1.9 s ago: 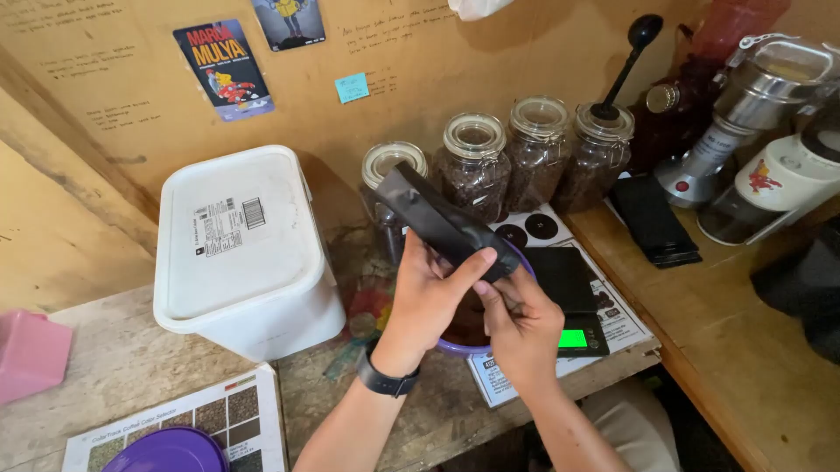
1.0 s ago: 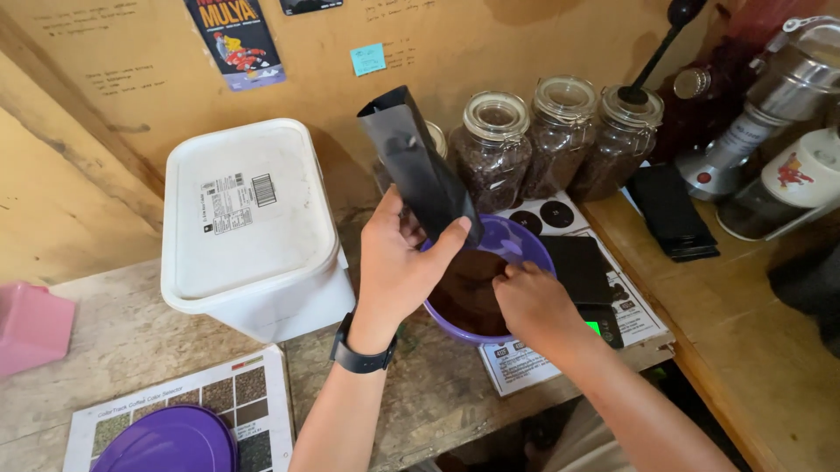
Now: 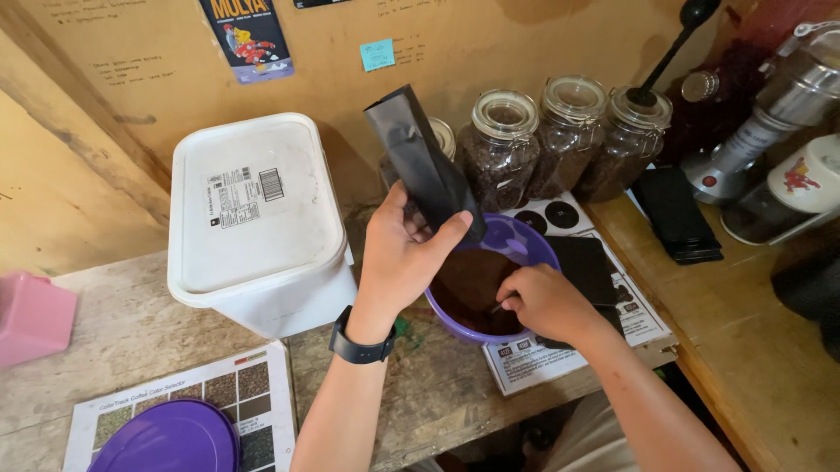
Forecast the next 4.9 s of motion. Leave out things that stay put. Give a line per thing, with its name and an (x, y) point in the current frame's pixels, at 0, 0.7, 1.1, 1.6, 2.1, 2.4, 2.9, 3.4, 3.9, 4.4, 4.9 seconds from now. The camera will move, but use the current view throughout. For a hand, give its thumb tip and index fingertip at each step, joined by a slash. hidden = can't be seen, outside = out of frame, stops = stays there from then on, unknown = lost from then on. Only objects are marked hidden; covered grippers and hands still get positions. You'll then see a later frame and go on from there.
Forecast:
black stand-up pouch: (425, 168) (441, 176) (435, 207) (441, 249) (421, 267) (418, 273) (416, 272) (435, 266) (436, 269) (416, 272) (409, 272)
small dark spoon: (495, 309) (520, 281) (534, 270) (520, 264) (562, 250) (539, 275) (509, 310) (541, 264) (518, 275) (513, 286) (509, 295)
left hand: (466, 216)/(442, 189) (476, 206)/(452, 192) (475, 222)/(452, 218) (473, 252)/(461, 264) (446, 268)/(433, 308) (446, 274)/(448, 267) (452, 277)/(441, 266) (465, 267)/(457, 269) (457, 266)/(459, 258) (442, 270)/(435, 294) (437, 267)/(429, 268)
right hand: (507, 302)/(499, 303) (547, 282)/(539, 275) (574, 283)/(567, 276) (533, 276)/(525, 263) (601, 255)/(593, 251) (543, 283)/(537, 284) (530, 297)/(520, 297) (568, 260)/(561, 258) (549, 287)/(540, 282) (526, 295)/(510, 295) (524, 289)/(514, 286)

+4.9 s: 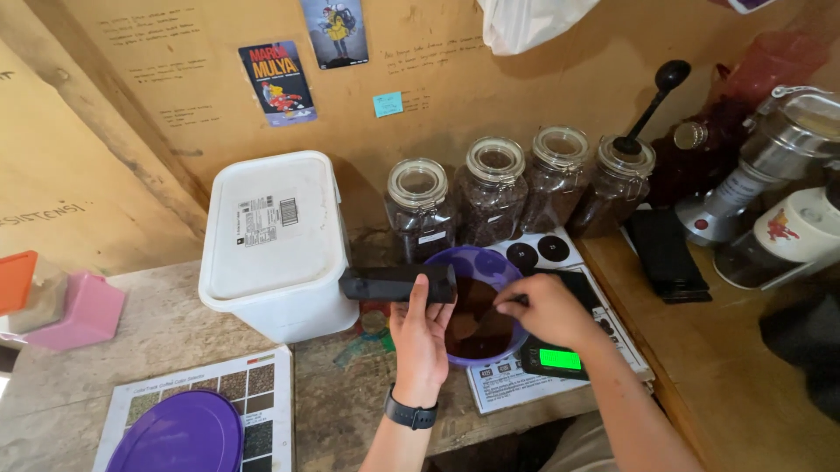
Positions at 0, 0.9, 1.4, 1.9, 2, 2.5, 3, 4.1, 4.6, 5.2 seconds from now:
black stand-up pouch: (398, 285) (420, 282) (422, 286) (452, 288) (465, 289) (480, 286) (482, 295) (484, 303) (594, 269) (571, 281)
small dark spoon: (487, 312) (485, 283) (503, 307) hidden hidden hidden hidden hidden (503, 307) (503, 307)
left hand: (421, 282)/(416, 283) (434, 275)/(448, 271) (431, 282)/(448, 274) (452, 284)/(477, 278) (456, 283)/(488, 282) (450, 286)/(460, 286) (458, 288)/(456, 292) (458, 294)/(459, 296) (489, 304)/(485, 296) (487, 302)/(483, 297)
right hand: (500, 307)/(493, 304) (511, 300)/(506, 293) (527, 309)/(520, 304) (508, 302)/(506, 298) (513, 302)/(508, 299) (524, 288)/(519, 295) (524, 290)/(518, 291) (519, 301)/(518, 298) (652, 268)/(653, 269) (608, 282)/(613, 283)

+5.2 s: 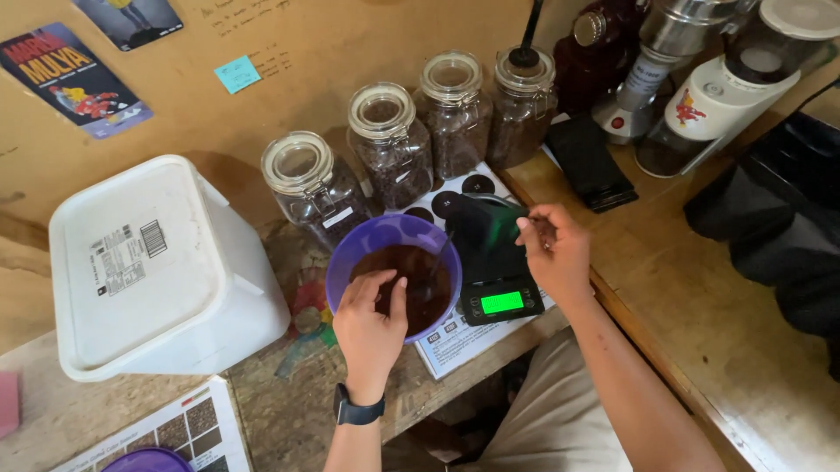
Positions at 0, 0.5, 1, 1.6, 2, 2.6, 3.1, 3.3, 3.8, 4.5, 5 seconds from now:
black stand-up pouch: (487, 228) (490, 226) (491, 229) (512, 210) (420, 243) (361, 245) (306, 266) (306, 264) (324, 272) (352, 265) (366, 275)
small dark spoon: (432, 269) (432, 269) (432, 269) (432, 269) (430, 266) (428, 261) (426, 257) (417, 270) (423, 268) (434, 265) (390, 272)
left hand: (401, 280)/(395, 275) (399, 278)/(395, 275) (401, 276)/(396, 275) (413, 296)/(402, 286) (466, 293)/(387, 209) (378, 265)/(351, 216) (324, 292)/(301, 232) (324, 289)/(299, 229) (332, 295)/(323, 238) (356, 291)/(352, 233) (370, 298)/(379, 246)
right hand: (523, 220)/(529, 219) (527, 231)/(526, 213) (528, 234)/(524, 216) (538, 228)/(545, 237) (438, 280)/(451, 285) (397, 274)/(397, 269) (436, 239)/(436, 235) (428, 237)/(404, 227) (430, 264)/(426, 264) (495, 269)/(472, 264) (394, 287)/(383, 276)

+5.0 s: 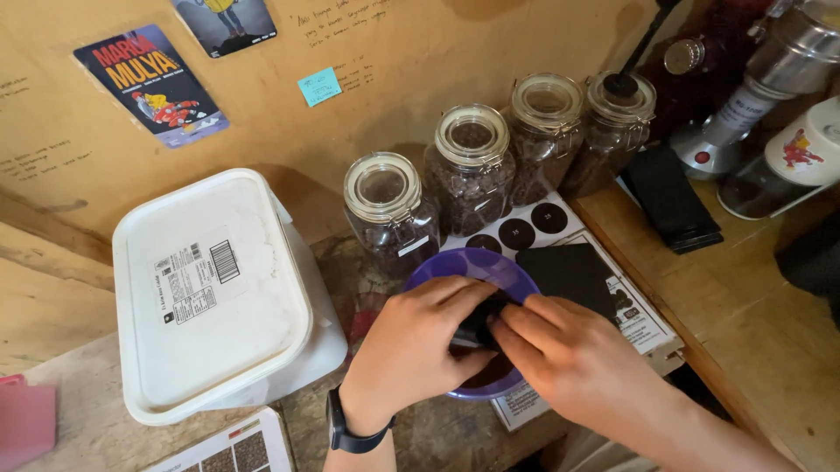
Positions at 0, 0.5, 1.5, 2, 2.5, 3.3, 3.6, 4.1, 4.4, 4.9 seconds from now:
black stand-up pouch: (479, 323) (477, 316) (460, 307) (475, 276) (569, 294) (597, 264) (590, 265) (590, 268) (588, 269) (586, 255)
small dark spoon: (493, 316) (513, 319) (556, 305) (502, 337) stops
left hand: (483, 350)/(497, 292) (482, 345)/(485, 280) (468, 333)/(461, 270) (501, 306)/(463, 241) (591, 319)/(550, 252) (624, 297)/(587, 212) (625, 304)/(580, 211) (622, 304)/(573, 210) (616, 308)/(570, 213) (609, 284)/(569, 216)
right hand: (514, 340)/(499, 326) (567, 317)/(545, 313) (633, 323)/(627, 307) (529, 377)/(527, 349) (681, 382)/(662, 360) (667, 306)/(655, 294) (660, 307)/(653, 296) (669, 309)/(660, 295) (664, 309)/(657, 299) (661, 309)/(656, 300)

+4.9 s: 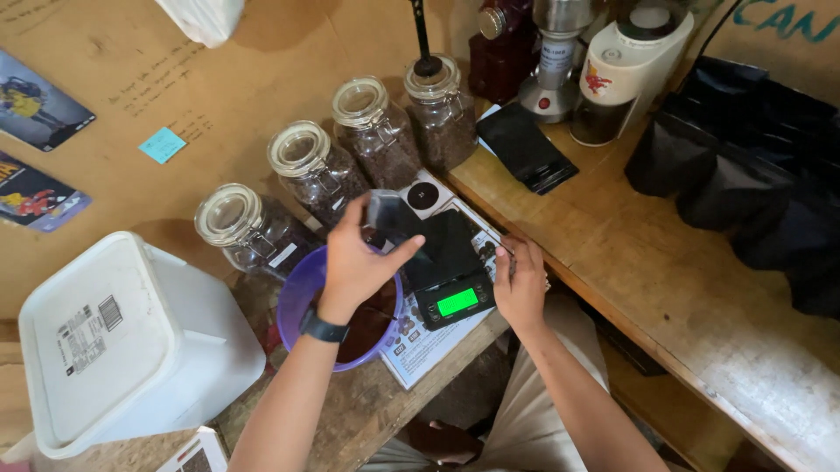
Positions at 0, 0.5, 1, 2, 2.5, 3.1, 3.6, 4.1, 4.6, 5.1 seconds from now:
black stand-up pouch: (394, 223) (243, 376) (283, 402) (348, 403) (335, 428) (352, 422) (347, 437) (346, 425) (421, 374) (609, 345)
left hand: (417, 241)/(373, 195) (267, 380)/(183, 373) (311, 399)/(268, 400) (358, 425)/(339, 401) (316, 447)/(315, 429) (326, 442)/(326, 435) (316, 450)/(314, 452) (319, 431)/(305, 437) (434, 397)/(405, 387) (588, 372)/(550, 318)
right hand: (500, 248)/(502, 242) (504, 254)/(503, 242) (499, 256)/(500, 245) (391, 390)/(378, 363) (346, 415)/(348, 411) (354, 415)/(352, 412) (338, 434)/(342, 433) (346, 420)/(353, 425) (447, 366)/(442, 366) (660, 351)/(654, 345)

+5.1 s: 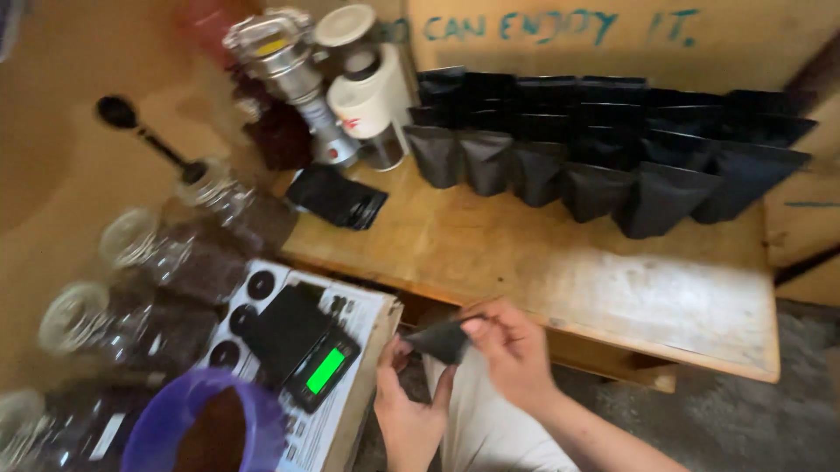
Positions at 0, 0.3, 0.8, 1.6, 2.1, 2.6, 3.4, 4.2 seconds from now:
black stand-up pouch: (441, 340) (651, 273) (747, 215) (741, 220) stops
flat black pouch: (336, 197) (336, 197) (336, 197) (336, 197) (336, 197) (331, 197) (327, 196) (316, 201)
left hand: (449, 369)/(397, 341) (466, 351)/(442, 323) (464, 337)/(448, 314) (414, 296)/(424, 299) (355, 213)/(351, 203) (354, 210)/(340, 208) (316, 201)/(312, 195) (288, 226)/(307, 243)
right hand: (469, 324)/(466, 321) (703, 255)/(698, 258) (814, 195)/(805, 211) (758, 269)/(764, 266) (666, 265)/(678, 258) (660, 267)/(667, 263) (654, 269)/(661, 266) (657, 276)/(664, 271)

